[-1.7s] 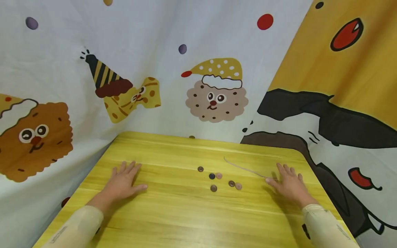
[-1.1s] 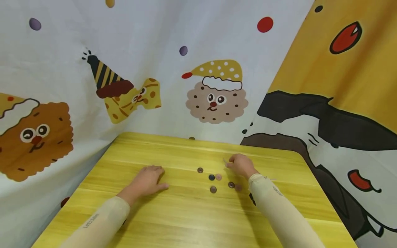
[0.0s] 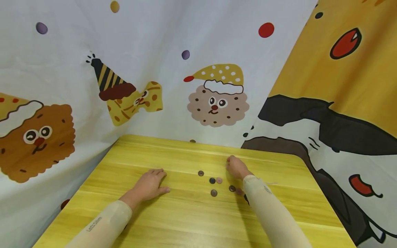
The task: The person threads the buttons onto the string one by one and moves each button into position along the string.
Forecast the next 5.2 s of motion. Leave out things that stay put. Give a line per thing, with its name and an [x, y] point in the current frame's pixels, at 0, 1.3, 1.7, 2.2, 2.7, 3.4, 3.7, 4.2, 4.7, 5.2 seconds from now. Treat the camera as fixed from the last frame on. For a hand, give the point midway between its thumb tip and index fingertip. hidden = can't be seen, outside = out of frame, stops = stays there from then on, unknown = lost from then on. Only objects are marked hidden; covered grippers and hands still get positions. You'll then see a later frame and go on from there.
thin pale string: [272, 183] [244, 177] [247, 178] [245, 178] [241, 178] [231, 171] [216, 169] hidden hidden hidden
brown button: [232, 188] [232, 188] [232, 188] [234, 187] [228, 181] [219, 173] [215, 170] [217, 172] stops
left hand: [168, 182] [210, 185] [236, 188] [239, 192] [234, 193] [221, 173] [218, 170] [224, 172] [223, 170] [220, 170]
right hand: [228, 164] [248, 180] [248, 180] [247, 180] [247, 180] [241, 174] [229, 170] [225, 172] [222, 171] [222, 172]

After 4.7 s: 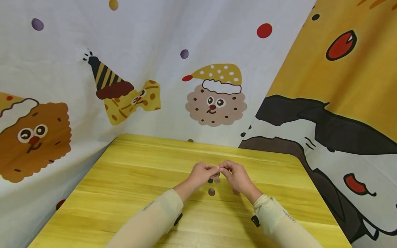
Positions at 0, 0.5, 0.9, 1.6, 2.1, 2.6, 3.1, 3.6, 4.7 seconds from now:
thin pale string: hidden hidden hidden [250, 181] [249, 182] [246, 181] [247, 181] [215, 164] [244, 180]
brown button: [217, 174] [214, 173] [215, 175] [213, 173] [212, 171] [212, 170] [212, 168] [207, 164] [209, 165]
left hand: [221, 170] [218, 169] [216, 167] [216, 168] [215, 167] [214, 165] [214, 164] [207, 163] [208, 165]

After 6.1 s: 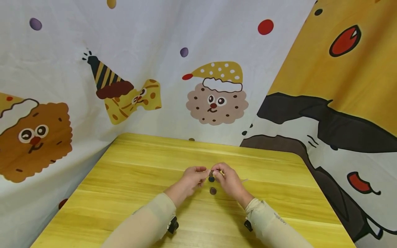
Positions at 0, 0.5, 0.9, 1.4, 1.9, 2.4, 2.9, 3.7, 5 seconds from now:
thin pale string: [244, 180] [245, 180] [245, 180] [244, 179] [244, 179] [226, 169] [225, 170] [213, 166] [215, 168]
brown button: [212, 174] [210, 172] [207, 170] [208, 170] [211, 173] [241, 170] [245, 175] hidden hidden
left hand: [210, 170] [208, 169] [205, 166] [207, 166] [205, 165] [208, 163] [203, 163] [209, 163] [210, 167]
right hand: [213, 173] [211, 171] [209, 169] [206, 173] [210, 175] [241, 171] [246, 176] [217, 164] [219, 169]

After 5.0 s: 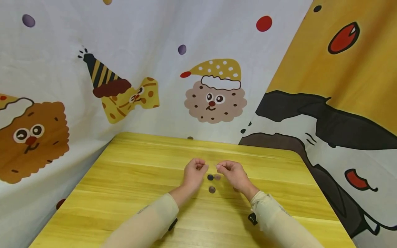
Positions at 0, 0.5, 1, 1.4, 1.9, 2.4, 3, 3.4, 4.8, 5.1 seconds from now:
thin pale string: [213, 167] [222, 170] [222, 171] [222, 172] [219, 168] [213, 163] [215, 163] hidden hidden hidden
brown button: [212, 189] [212, 189] [213, 188] [214, 188] [209, 164] [209, 159] [211, 160] stops
left hand: [208, 166] [214, 188] [214, 189] [216, 191] [210, 166] [208, 159] [210, 161] stops
right hand: [218, 168] [224, 173] [224, 174] [224, 174] [220, 170] [214, 165] [216, 163] stops

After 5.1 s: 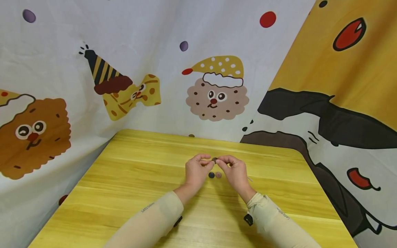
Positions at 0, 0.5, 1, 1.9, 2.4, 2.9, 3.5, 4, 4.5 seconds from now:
thin pale string: hidden [249, 179] [250, 180] [250, 180] [250, 179] [249, 178] [218, 166] [225, 166] [223, 167]
brown button: [215, 160] [214, 160] [215, 161] [215, 168] [214, 166] [215, 166] [222, 167] [241, 168] [241, 173]
left hand: [214, 160] [214, 160] [215, 161] [214, 162] [212, 161] [212, 162] [213, 162] [209, 160] [203, 158]
right hand: [218, 161] [217, 163] [218, 161] [217, 167] [215, 166] [213, 167] [221, 169] [241, 168] [242, 174]

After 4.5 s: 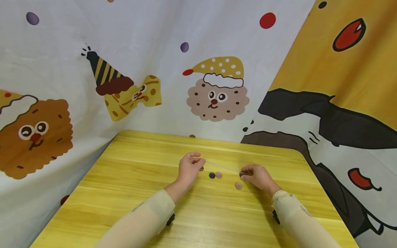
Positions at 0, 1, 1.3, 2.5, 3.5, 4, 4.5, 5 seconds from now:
thin pale string: [223, 167] [216, 169] [209, 166] [213, 165] [222, 165] [219, 164] stops
black button: [212, 175] [212, 175] [212, 175] [212, 175] [212, 174] [210, 161] stops
left hand: [204, 158] [205, 161] [207, 162] [208, 162] [215, 177] [210, 162] stops
right hand: [243, 175] [228, 166] [211, 164] [218, 167] [225, 169] [221, 167] stops

